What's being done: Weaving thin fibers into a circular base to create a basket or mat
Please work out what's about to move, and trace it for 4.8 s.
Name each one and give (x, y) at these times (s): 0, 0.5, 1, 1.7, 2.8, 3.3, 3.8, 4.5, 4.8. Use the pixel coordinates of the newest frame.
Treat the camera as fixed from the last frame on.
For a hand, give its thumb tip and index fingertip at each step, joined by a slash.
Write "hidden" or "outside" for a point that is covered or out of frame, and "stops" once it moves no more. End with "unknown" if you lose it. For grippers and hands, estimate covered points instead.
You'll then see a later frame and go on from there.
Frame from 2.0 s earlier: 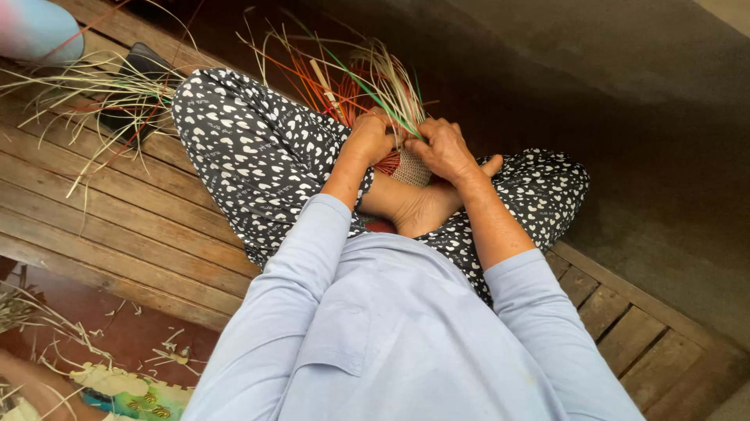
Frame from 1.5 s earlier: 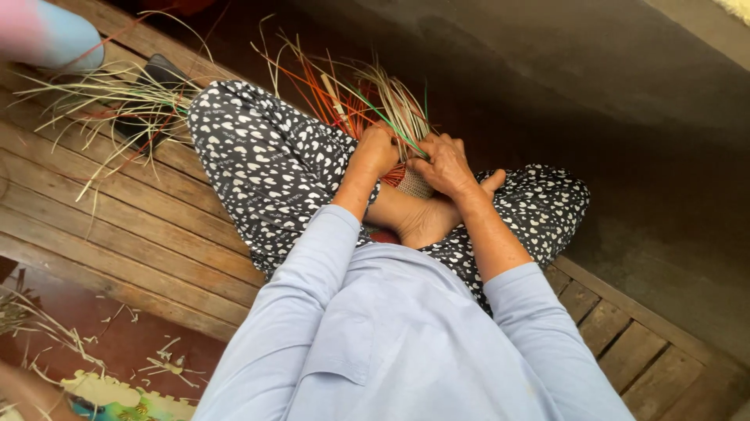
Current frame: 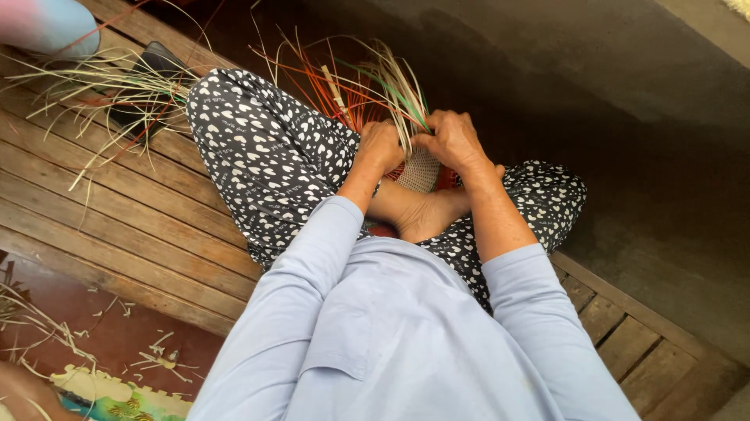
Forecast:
left hand: (404, 147)/(398, 141) (406, 148)/(403, 144) (408, 145)/(405, 142) (405, 147)/(401, 149) (412, 149)/(408, 150) (413, 154)/(410, 155) (418, 143)/(411, 146) (412, 145)/(410, 150) (416, 152)/(410, 154)
right hand: (413, 139)/(421, 135) (419, 161)/(432, 156) (413, 165)/(425, 161) (419, 157)/(427, 154) (416, 134)/(427, 135) (428, 154)/(437, 153) (422, 164)/(434, 162) (427, 157)/(436, 156) (430, 142)/(436, 139)

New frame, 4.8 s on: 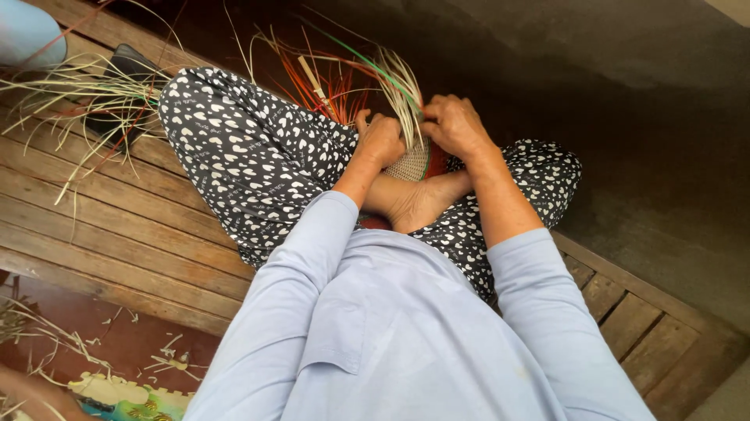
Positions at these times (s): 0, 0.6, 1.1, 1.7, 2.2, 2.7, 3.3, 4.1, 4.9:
right hand: (416, 129)/(422, 125) (421, 144)/(429, 139) (419, 137)/(419, 127) (418, 126)/(419, 120) (422, 145)/(427, 141) (421, 142)/(424, 139) (422, 130)/(425, 129) (423, 132)/(426, 129) (425, 122)/(430, 120)

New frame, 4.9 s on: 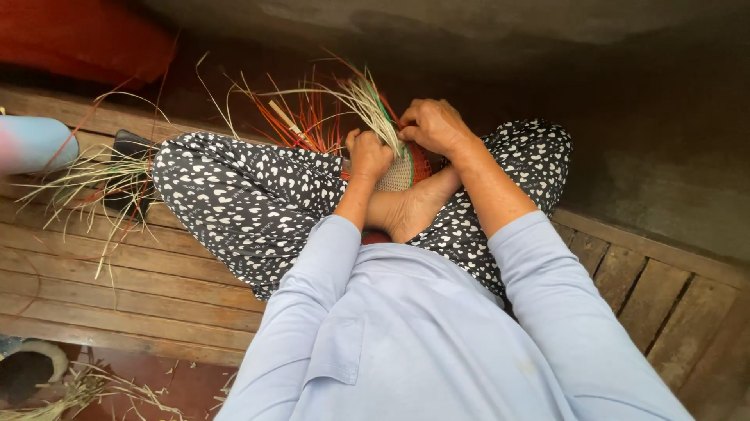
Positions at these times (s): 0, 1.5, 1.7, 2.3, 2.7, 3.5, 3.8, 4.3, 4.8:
left hand: (387, 146)/(384, 152) (397, 142)/(392, 147) (392, 145)/(390, 152) (393, 144)/(391, 148) (391, 145)/(387, 150) (394, 142)/(389, 149) (397, 137)/(391, 147) (401, 134)/(395, 144) (398, 140)/(398, 144)

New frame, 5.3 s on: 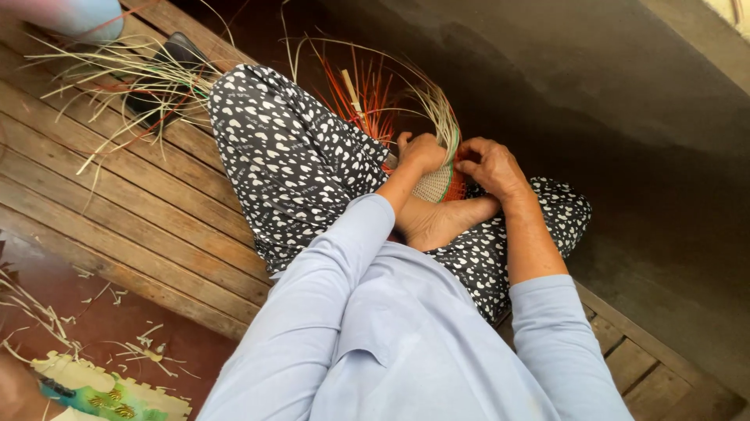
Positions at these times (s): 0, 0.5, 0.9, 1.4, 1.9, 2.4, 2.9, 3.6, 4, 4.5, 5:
left hand: (440, 151)/(437, 153) (445, 153)/(437, 156) (421, 99)/(426, 102) (469, 106)/(469, 99) (398, 41)/(388, 36) outside (450, 134)/(447, 128) (475, 194)/(478, 180) (460, 158)/(468, 148) (456, 153)/(454, 149) (456, 153)/(452, 147)
right hand: (455, 164)/(454, 152) (459, 136)/(456, 129) (436, 105)/(445, 93) (453, 167)/(446, 162) (499, 289)/(467, 287) (523, 333)/(515, 336) (457, 143)/(455, 137) (497, 127)/(491, 123) (557, 142)/(556, 139) (451, 146)/(449, 148) (432, 153)/(431, 153)

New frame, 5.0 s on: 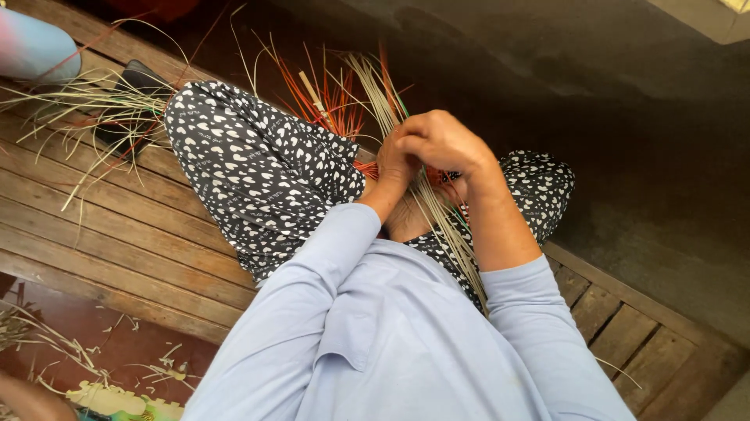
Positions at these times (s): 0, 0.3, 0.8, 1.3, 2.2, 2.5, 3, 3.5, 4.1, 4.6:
left hand: (425, 140)/(421, 135) (417, 133)/(416, 134) (424, 137)/(415, 132) (429, 142)/(427, 141) (431, 143)/(426, 138) (435, 135)/(423, 136) (411, 125)/(404, 125) (429, 142)/(424, 136) (371, 148)/(371, 152) (344, 131)/(342, 130)
right hand: (393, 144)/(393, 144) (425, 118)/(429, 127) (479, 93)/(479, 97) (401, 141)/(398, 147) (536, 75)/(537, 72) (384, 140)/(381, 135) (417, 122)/(423, 125) (518, 71)/(517, 70) (426, 126)/(425, 126) (425, 130)/(422, 133)

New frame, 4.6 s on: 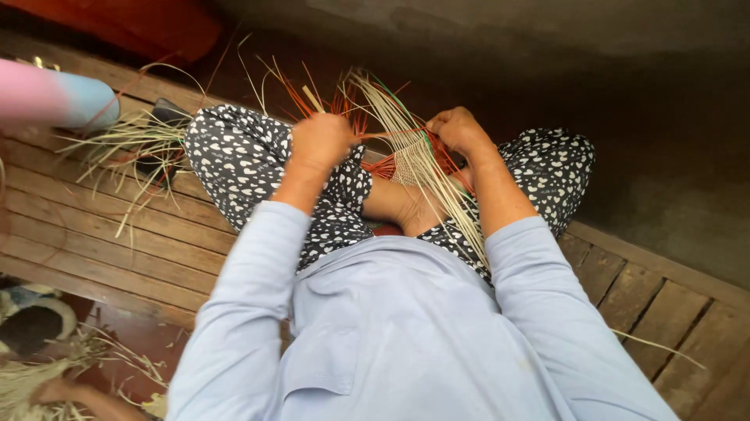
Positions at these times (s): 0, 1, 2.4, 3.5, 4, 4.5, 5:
left hand: (345, 138)/(344, 138) (229, 163)/(230, 166) (388, 145)/(388, 143) (391, 145)/(383, 139) (394, 150)/(388, 146) (384, 139)/(384, 143) (392, 145)/(384, 143)
right hand: (428, 127)/(426, 130) (429, 116)/(428, 119) (392, 165)/(404, 156) (401, 157)/(404, 152) (398, 150)/(394, 145) (393, 157)/(403, 154) (392, 137)/(393, 132)

